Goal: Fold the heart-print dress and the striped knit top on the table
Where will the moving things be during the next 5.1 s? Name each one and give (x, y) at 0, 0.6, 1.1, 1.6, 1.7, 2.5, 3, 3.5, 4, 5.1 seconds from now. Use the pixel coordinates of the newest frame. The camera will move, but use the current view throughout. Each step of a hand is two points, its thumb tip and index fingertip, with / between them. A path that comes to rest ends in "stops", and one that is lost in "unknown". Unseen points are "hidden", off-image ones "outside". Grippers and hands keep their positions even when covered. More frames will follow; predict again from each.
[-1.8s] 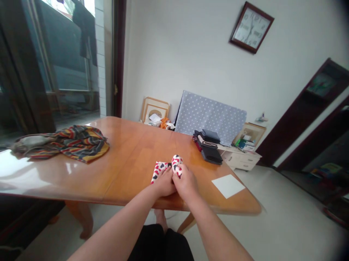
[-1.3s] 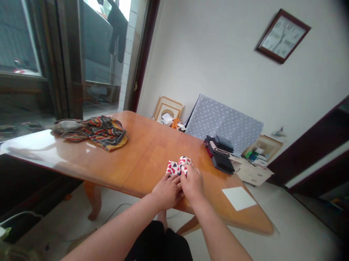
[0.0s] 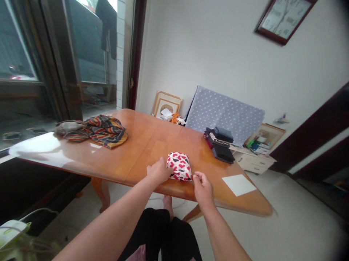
heart-print dress: (179, 166) (184, 170) (186, 172) (183, 172) (183, 171) (185, 173) (189, 174) (190, 173) (190, 174) (187, 174)
left hand: (172, 168)/(166, 163) (188, 186)/(190, 184) (181, 162)/(177, 159) (177, 159)/(175, 161) (175, 157)/(173, 161) (177, 160)/(178, 158) (190, 172)/(191, 164) (191, 174)/(191, 163) (194, 182)/(192, 164) (190, 189)/(188, 164)
right hand: (196, 175)/(195, 173) (198, 174)/(198, 172) (201, 169)/(200, 171) unknown

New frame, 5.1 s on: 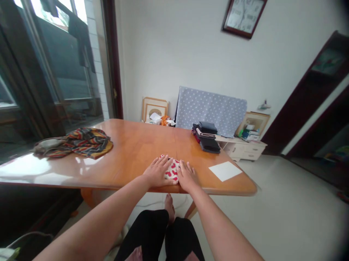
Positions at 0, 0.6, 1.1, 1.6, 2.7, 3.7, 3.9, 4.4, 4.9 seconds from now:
heart-print dress: (172, 170) (166, 171) (163, 169) (167, 170) (172, 202) (171, 247) (169, 250) (168, 252) (171, 257)
left hand: (175, 183)/(172, 160) (145, 165)/(146, 161) (147, 168)/(148, 165) (151, 168)/(149, 166) (159, 191)/(176, 193) outside/(172, 245) outside/(175, 242) outside/(175, 239) outside/(180, 238)
right hand: (178, 169)/(181, 161) (175, 159)/(175, 156) (161, 165)/(165, 158) unknown

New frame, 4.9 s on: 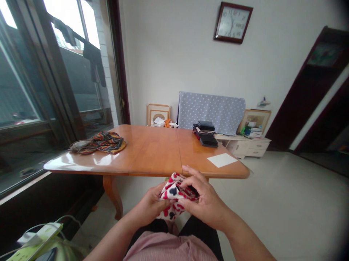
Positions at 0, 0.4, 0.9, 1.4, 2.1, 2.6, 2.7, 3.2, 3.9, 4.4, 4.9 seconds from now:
heart-print dress: (174, 196) (175, 198) (177, 208) (177, 209) (181, 198) (180, 194) (178, 193) (172, 205) (177, 194) stops
left hand: (176, 203)/(180, 190) (176, 205)/(180, 196) (178, 207)/(184, 196) (178, 205)/(182, 195) (154, 175)/(178, 184) (171, 184)/(175, 182) (170, 184)/(174, 182) (163, 172)/(181, 184) (174, 187)/(177, 185) (177, 193)/(181, 184) (178, 193)/(181, 183)
right hand: (183, 203)/(181, 191) (182, 210)/(181, 195) (182, 200)/(181, 195) (176, 207)/(180, 188) (192, 174)/(189, 175) (193, 175)/(192, 176) (192, 175)/(191, 176) (184, 183)/(181, 179) (200, 169)/(192, 168) (191, 183)/(192, 189) (189, 189)/(190, 193)

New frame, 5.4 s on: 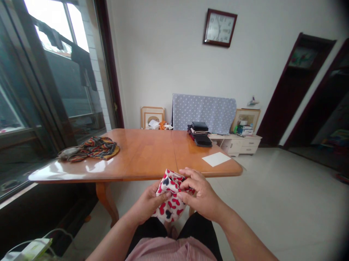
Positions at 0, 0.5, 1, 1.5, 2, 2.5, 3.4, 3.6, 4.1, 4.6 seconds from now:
heart-print dress: (171, 196) (173, 201) (176, 205) (176, 200) (168, 183) (166, 180) (170, 182) (169, 184) (175, 180) (187, 161)
left hand: (172, 195)/(175, 183) (174, 198)/(177, 187) (177, 199)/(179, 188) (175, 191)/(176, 187) (165, 178)/(164, 177) (160, 172)/(163, 173) (157, 177)/(159, 176) (158, 175)/(161, 177) (168, 177)/(166, 176) (182, 158)/(180, 158)
right hand: (181, 196)/(181, 192) (180, 191)/(181, 190) (178, 189)/(180, 178) (181, 176)/(182, 169) (176, 185)/(175, 183) (185, 172)/(174, 179) (179, 181)/(178, 183) (179, 182)/(178, 181) (184, 177)/(182, 177) (195, 157)/(195, 161)

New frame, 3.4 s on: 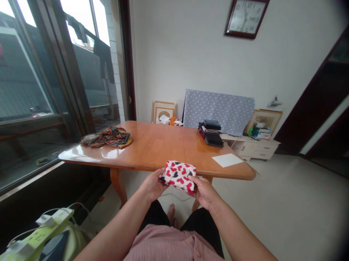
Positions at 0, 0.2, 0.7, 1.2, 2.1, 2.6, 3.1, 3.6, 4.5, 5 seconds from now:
heart-print dress: (179, 176) (178, 178) (184, 175) (197, 157) (215, 132) (216, 133) (217, 133) (220, 134) stops
left hand: (167, 170)/(168, 169) (168, 168)/(170, 171) (177, 172)/(175, 170) (192, 155)/(190, 154) (211, 132)/(210, 131) (213, 132)/(212, 132) (214, 132)/(212, 133) (220, 128)/(221, 126) (221, 136)/(219, 134) (221, 136)/(219, 134)
right hand: (188, 176)/(187, 178) (188, 178)/(186, 177) (194, 174)/(191, 174) (206, 155)/(205, 160) (223, 131)/(223, 133) (223, 132)/(224, 134) (227, 134)/(226, 136) (230, 136)/(228, 137) (223, 135)/(222, 133) (223, 138)/(222, 135)

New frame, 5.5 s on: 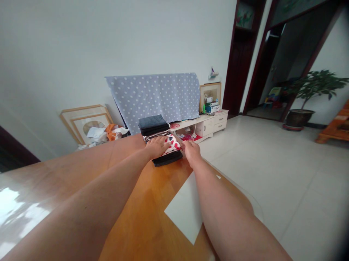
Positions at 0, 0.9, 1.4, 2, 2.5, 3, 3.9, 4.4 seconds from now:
heart-print dress: (170, 144) (164, 145) stops
left hand: (171, 143)/(169, 138) (135, 140)/(139, 144) (148, 153)/(148, 157) (148, 152)/(147, 157) (144, 154)/(144, 155) (144, 154)/(143, 151) (134, 157)/(136, 156) (103, 194)/(109, 193)

